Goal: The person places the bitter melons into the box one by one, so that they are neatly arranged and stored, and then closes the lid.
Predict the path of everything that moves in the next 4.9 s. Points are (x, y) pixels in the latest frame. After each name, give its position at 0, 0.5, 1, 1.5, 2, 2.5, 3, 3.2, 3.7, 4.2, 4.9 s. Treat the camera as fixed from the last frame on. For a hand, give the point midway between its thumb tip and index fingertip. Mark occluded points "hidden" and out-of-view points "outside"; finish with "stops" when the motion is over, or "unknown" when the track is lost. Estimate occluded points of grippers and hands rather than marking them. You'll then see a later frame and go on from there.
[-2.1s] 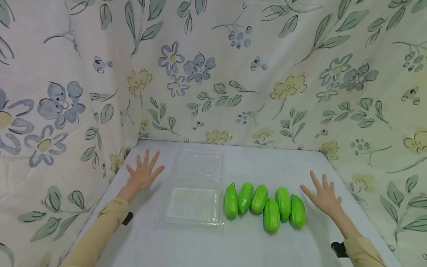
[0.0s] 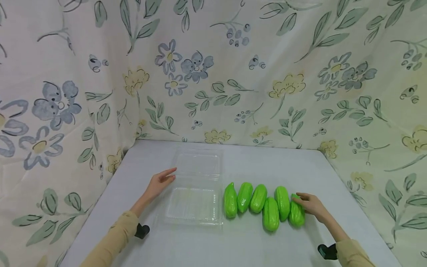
green bitter melon: (296, 211) (297, 211) (297, 210) (298, 207) (299, 203) (296, 196) (283, 190) (278, 188) (261, 186) (245, 186) (219, 190)

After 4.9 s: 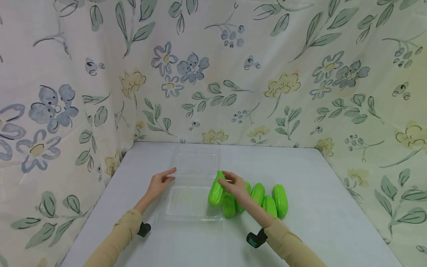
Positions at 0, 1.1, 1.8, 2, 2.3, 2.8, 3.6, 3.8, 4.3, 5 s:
green bitter melon: (217, 189) (190, 199) (175, 199) stops
right hand: (220, 176) (194, 186) (178, 186) (176, 187) (174, 191) (175, 192) (174, 192) (175, 192) (180, 191) (189, 191)

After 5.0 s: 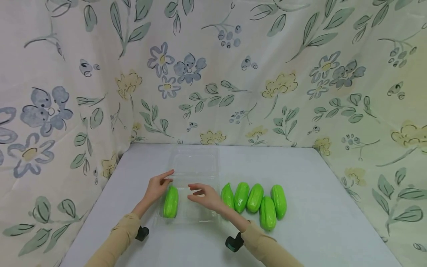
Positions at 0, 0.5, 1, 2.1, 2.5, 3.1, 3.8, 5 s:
right hand: (187, 193) (197, 193) (211, 189) (254, 178) (272, 172) (281, 174) (276, 187) (276, 190)

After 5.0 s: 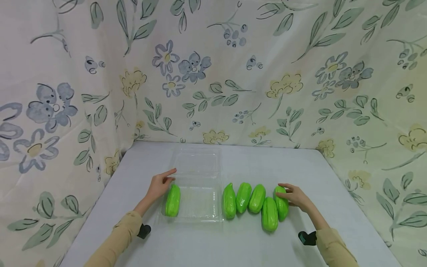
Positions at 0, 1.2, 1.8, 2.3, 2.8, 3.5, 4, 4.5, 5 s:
green bitter melon: (281, 202) (285, 199) (285, 192) (283, 187) (275, 185) (255, 183) (244, 184) (233, 186) (223, 189)
right hand: (278, 191) (285, 187) (286, 181) (285, 175) (280, 173) (262, 171) (250, 171) (238, 173) (228, 177)

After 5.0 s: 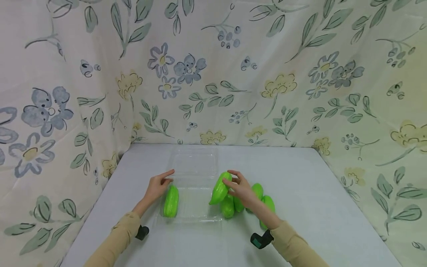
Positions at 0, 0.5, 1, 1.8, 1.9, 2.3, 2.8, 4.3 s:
green bitter melon: (220, 188) (212, 191) (203, 193) (193, 197) (193, 197) (190, 199) (187, 200) (184, 201)
right hand: (225, 176) (216, 178) (207, 180) (196, 186) (196, 186) (193, 187) (188, 189) (184, 189)

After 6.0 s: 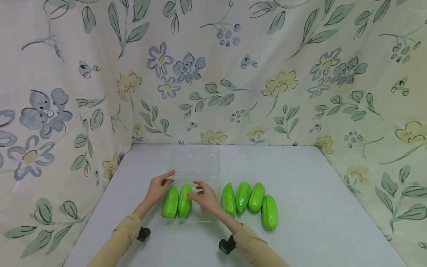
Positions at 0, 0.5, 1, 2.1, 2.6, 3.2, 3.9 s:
right hand: (189, 189) (200, 185) (222, 183) (266, 189) (268, 198) (265, 202) (266, 202)

